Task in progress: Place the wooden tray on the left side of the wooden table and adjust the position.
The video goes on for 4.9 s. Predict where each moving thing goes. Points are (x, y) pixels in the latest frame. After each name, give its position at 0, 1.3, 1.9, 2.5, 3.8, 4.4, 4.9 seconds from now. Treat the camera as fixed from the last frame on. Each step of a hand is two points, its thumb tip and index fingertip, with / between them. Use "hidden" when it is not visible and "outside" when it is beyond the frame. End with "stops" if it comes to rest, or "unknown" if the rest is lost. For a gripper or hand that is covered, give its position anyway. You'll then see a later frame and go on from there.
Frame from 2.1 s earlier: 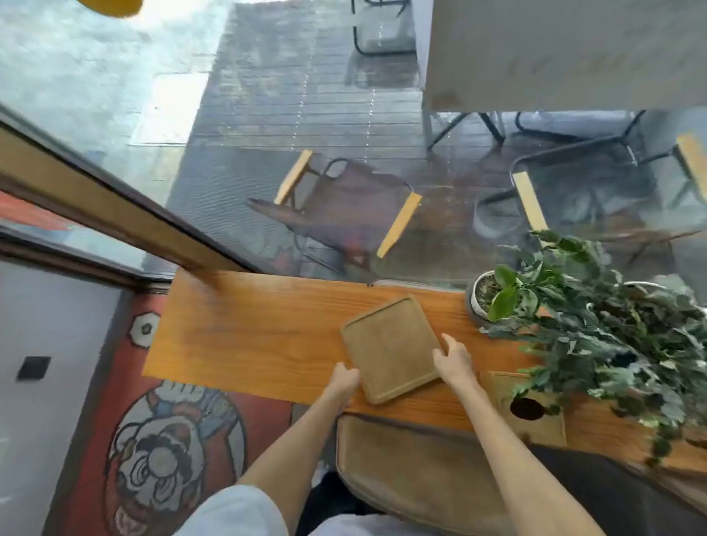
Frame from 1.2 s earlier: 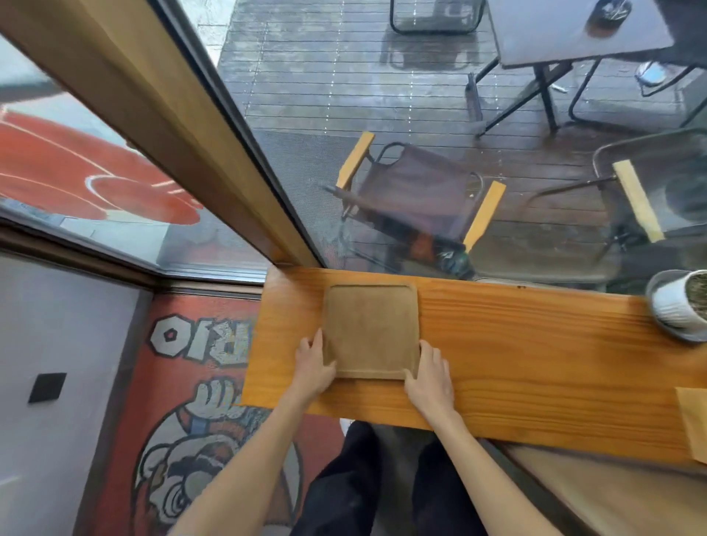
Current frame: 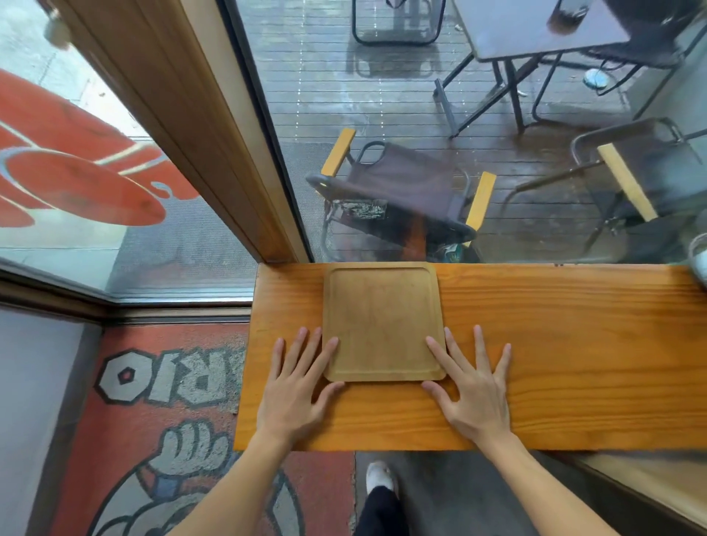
left hand: (340, 382)/(331, 338) (335, 383)/(329, 338) (335, 382)/(330, 340) (334, 384)/(332, 340) (333, 385)/(332, 341) (322, 387)/(333, 332) (456, 412)/(455, 392)
right hand: (424, 382)/(432, 337) (423, 379)/(430, 337) (424, 378)/(430, 336) (426, 379)/(431, 337) (428, 381)/(432, 339) (448, 381)/(433, 341) (607, 448)/(579, 442)

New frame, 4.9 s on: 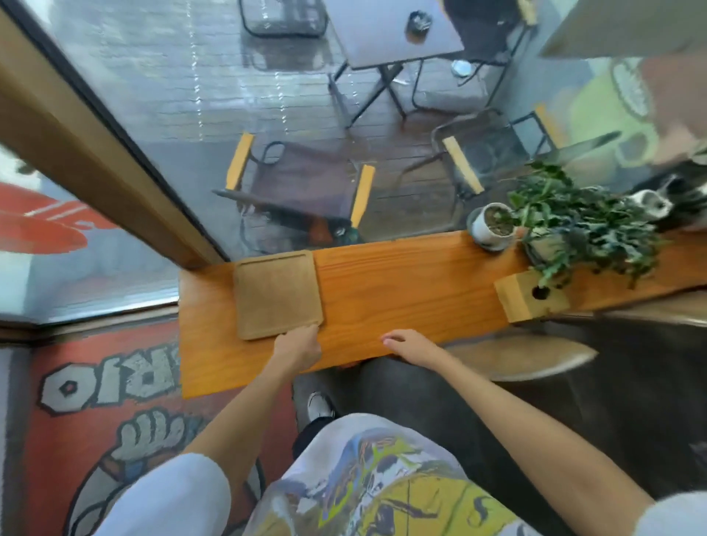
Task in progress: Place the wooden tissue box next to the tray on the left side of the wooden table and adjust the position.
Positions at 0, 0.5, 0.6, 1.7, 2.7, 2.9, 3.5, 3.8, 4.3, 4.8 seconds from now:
wooden tissue box with oval opening: (534, 295) (534, 295) (534, 295) (469, 299) (222, 471) (199, 437) (161, 331) (195, 303) (194, 293) (197, 296)
left hand: (309, 342)/(315, 333) (436, 317)/(438, 310) (449, 313)/(449, 306) (500, 301)/(452, 289) (219, 507)/(161, 474) (189, 476)/(139, 448) (146, 360)/(135, 334) (183, 319)/(171, 296) (179, 304)/(166, 286) (179, 317)/(161, 300)
right hand: (384, 343)/(379, 344) (544, 330)/(533, 326) (555, 322)/(545, 318) (493, 299)/(478, 279) (258, 470)/(239, 420) (238, 447)/(223, 388) (187, 341)/(184, 306) (212, 309)/(222, 284) (199, 319)/(222, 282) (216, 312)/(235, 296)

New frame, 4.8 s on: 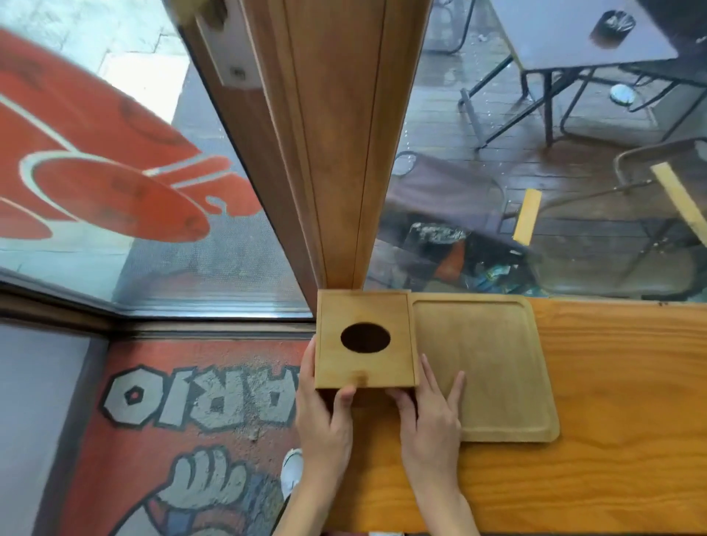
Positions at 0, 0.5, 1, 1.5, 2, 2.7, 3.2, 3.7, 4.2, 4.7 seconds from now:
wooden tissue box with oval opening: (365, 338) (366, 330) (368, 321) (368, 314) (367, 314) (360, 314) stops
left hand: (348, 380)/(312, 337) (329, 389)/(311, 341) (329, 380)/(313, 341) (333, 372)/(318, 343) (333, 373)/(319, 348) (331, 371)/(319, 355) (330, 372)/(324, 357) (328, 370)/(325, 350) (325, 370)/(320, 348) (404, 487)/(372, 432)
right hand: (403, 379)/(418, 349) (392, 387)/(414, 356) (400, 378)/(418, 350) (403, 374)/(414, 349) (414, 379)/(441, 336) (514, 401)/(554, 373) (511, 405)/(555, 371) (509, 404)/(553, 373) (510, 408)/(552, 371) (471, 499)/(495, 441)

